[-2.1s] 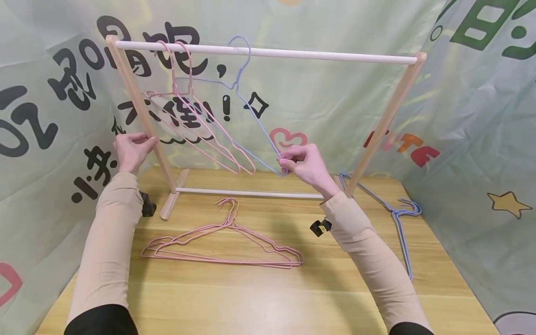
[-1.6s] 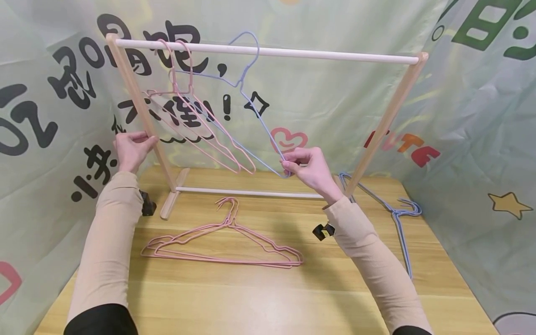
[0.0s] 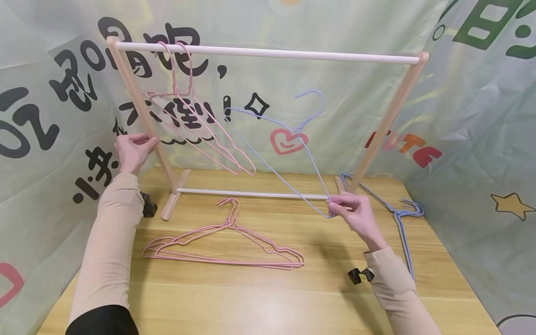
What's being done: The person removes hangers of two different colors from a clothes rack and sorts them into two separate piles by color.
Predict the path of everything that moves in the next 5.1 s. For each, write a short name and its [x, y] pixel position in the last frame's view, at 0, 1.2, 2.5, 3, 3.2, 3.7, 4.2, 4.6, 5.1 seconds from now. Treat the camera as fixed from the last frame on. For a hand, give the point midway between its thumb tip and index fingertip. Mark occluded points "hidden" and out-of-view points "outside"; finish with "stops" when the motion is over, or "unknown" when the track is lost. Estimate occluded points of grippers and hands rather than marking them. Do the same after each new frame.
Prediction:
blue wire hanger: [289, 149] [375, 155] [437, 165] [407, 190] [398, 207] [391, 219] [386, 221] stops
right hand: [332, 205] [404, 227] [431, 236] [424, 248] [424, 258] [420, 268] [411, 253] [342, 202] [260, 154]

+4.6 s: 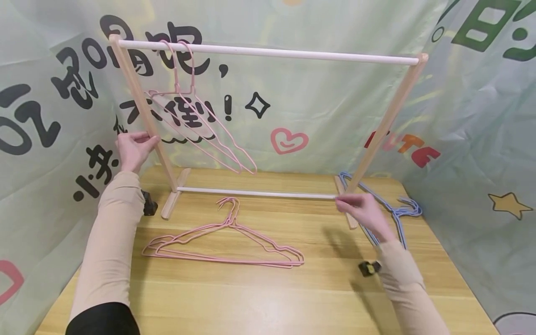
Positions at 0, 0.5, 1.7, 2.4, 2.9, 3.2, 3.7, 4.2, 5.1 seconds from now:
pink wire hanger: [199, 116] [199, 116] [199, 119] [201, 115] [200, 114] [203, 117] [223, 132] [243, 162] [248, 215]
right hand: [342, 201] [261, 153] [237, 151] [238, 151] [239, 153] [244, 156] [260, 170] [283, 195] [301, 239]

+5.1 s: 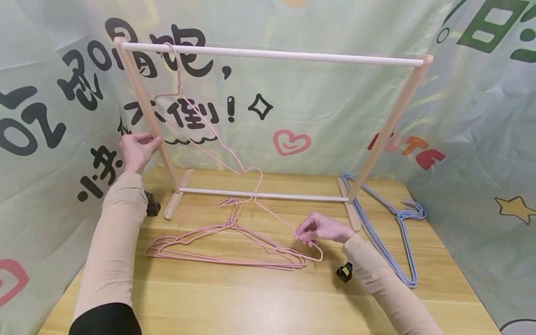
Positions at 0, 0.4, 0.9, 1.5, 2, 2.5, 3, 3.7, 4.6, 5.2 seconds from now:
pink wire hanger: [250, 217] [237, 241] [233, 244] stops
right hand: [304, 241] [296, 251] [287, 257] [285, 255] [285, 252] [282, 245] [257, 175] [224, 150] [221, 151] [225, 152]

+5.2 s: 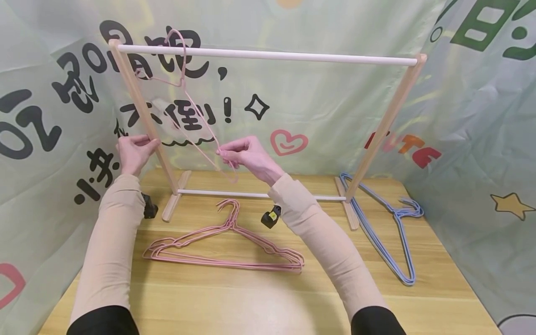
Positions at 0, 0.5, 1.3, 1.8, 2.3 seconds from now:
pink wire hanger: [186, 110] [211, 137] [236, 215] [229, 242] [228, 244]
right hand: [222, 153] [251, 176] [289, 233] [281, 247] [279, 248]

